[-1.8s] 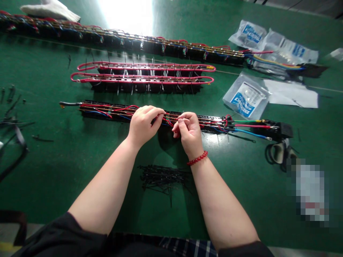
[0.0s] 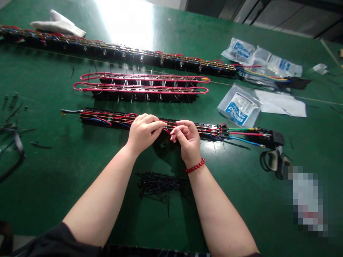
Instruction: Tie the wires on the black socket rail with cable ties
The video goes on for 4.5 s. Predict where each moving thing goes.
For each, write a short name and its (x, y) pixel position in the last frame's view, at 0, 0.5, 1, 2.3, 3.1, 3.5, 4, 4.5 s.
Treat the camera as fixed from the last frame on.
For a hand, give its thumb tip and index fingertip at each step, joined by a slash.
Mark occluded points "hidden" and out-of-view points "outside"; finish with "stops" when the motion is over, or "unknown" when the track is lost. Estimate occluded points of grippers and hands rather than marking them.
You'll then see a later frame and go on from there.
left hand: (163, 125)/(165, 125) (163, 125)/(165, 125) (163, 125)/(164, 126) (155, 120)/(160, 119) (155, 121)/(160, 120) (146, 121)/(153, 117) (150, 122)/(155, 124) (149, 121)/(153, 122)

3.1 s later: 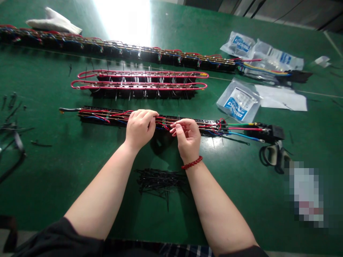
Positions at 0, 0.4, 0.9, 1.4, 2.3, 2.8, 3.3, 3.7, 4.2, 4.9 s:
left hand: (154, 117)/(159, 117) (145, 118)/(151, 114) (149, 119)/(154, 121) (148, 117)/(152, 119) (147, 118)/(150, 120) (148, 117)/(151, 119) (152, 116)/(155, 112) (154, 117)/(155, 118) (154, 117)/(155, 119) (160, 122)/(164, 115)
right hand: (176, 124)/(177, 124) (174, 125)/(174, 124) (172, 125)/(172, 125) (171, 126)/(172, 125) (177, 126)/(176, 124) (178, 127)/(176, 126) (171, 131)/(170, 131) (167, 134)/(166, 135) (163, 134)/(161, 133) (164, 132)/(160, 132)

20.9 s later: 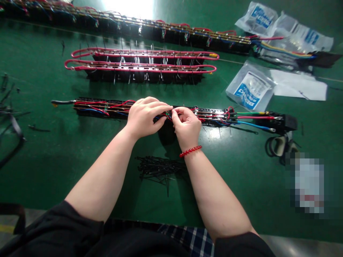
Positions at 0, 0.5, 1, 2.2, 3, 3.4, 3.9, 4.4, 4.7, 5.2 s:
left hand: (164, 117)/(172, 108) (164, 116)/(171, 106) (164, 117)/(171, 109) (163, 115)/(171, 107) (162, 112)/(170, 110) (162, 113)/(170, 111) (164, 111)/(168, 109) (164, 110)/(167, 106) (162, 109)/(167, 103) (163, 108)/(168, 106)

